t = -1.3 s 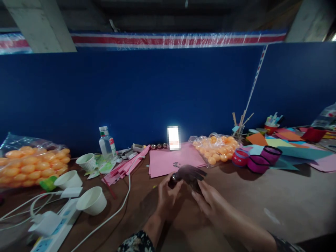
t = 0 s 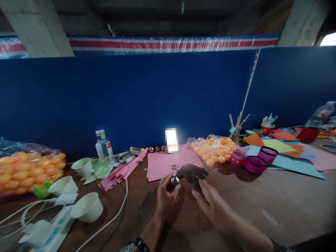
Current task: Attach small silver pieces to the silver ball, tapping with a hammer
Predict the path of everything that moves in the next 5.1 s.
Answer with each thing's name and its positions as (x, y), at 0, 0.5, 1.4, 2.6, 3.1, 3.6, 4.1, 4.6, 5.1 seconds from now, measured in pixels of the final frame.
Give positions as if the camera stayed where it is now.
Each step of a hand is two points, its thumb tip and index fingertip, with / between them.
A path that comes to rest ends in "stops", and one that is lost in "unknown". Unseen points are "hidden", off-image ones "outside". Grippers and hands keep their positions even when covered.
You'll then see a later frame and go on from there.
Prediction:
right hand: (195, 191)/(190, 177) (193, 195)/(187, 181) (194, 190)/(189, 177) (192, 187)/(187, 176) (192, 186)/(188, 178) (192, 187)/(188, 180) (192, 188)/(187, 180) (190, 191)/(186, 184) (198, 187)/(193, 180)

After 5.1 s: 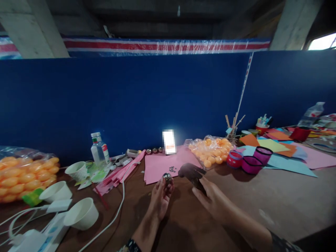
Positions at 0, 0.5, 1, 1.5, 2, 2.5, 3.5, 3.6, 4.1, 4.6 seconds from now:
silver studded ball: (167, 179) (167, 179) (168, 179) (169, 179) (169, 179) (169, 179) (181, 188) stops
claw hammer: (192, 174) (194, 173) (196, 173) (198, 171) (199, 172) (198, 169) stops
left hand: (165, 179)/(168, 177) (165, 179)/(167, 178) (167, 179)/(168, 178) (167, 179)/(168, 178) (167, 179)/(168, 179) (167, 180)/(168, 178) (184, 189)/(183, 185) (184, 189)/(183, 185) (184, 189)/(183, 184) (181, 188)/(181, 183)
right hand: (196, 189)/(190, 181) (204, 181)/(198, 171) (205, 181)/(199, 173) (209, 181)/(202, 171) (211, 179)/(204, 170) (205, 173)/(200, 165) unknown

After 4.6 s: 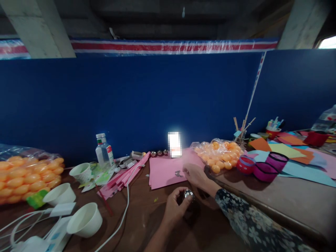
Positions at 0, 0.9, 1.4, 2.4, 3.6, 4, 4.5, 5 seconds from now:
silver studded ball: (188, 195) (178, 184) (178, 184) (180, 184) stops
small silver tack: (184, 172) (185, 186) (183, 185) (184, 185) (184, 186) (184, 185) hidden hidden
left hand: (190, 196)/(189, 190) (174, 186)/(173, 177) (175, 186)/(174, 177) (178, 187)/(176, 179) (182, 189)/(177, 179) stops
right hand: (187, 172)/(185, 172) (188, 186)/(187, 189) (188, 186)/(185, 186) (187, 186)/(187, 190) stops

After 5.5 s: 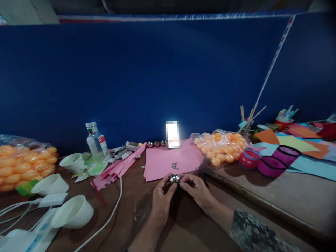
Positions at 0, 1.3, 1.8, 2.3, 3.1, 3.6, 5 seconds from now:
left hand: (176, 184)/(171, 171) (176, 184)/(171, 172) (176, 185)/(172, 173) (176, 185)/(172, 173) (175, 183)/(172, 173) (177, 183)/(175, 173) (178, 184)/(178, 174)
right hand: (181, 183)/(182, 185) (180, 183)/(182, 185) (181, 184)/(183, 186) (180, 185)/(183, 186) (180, 184)/(181, 179) (180, 187)/(181, 182) (178, 189)/(176, 177)

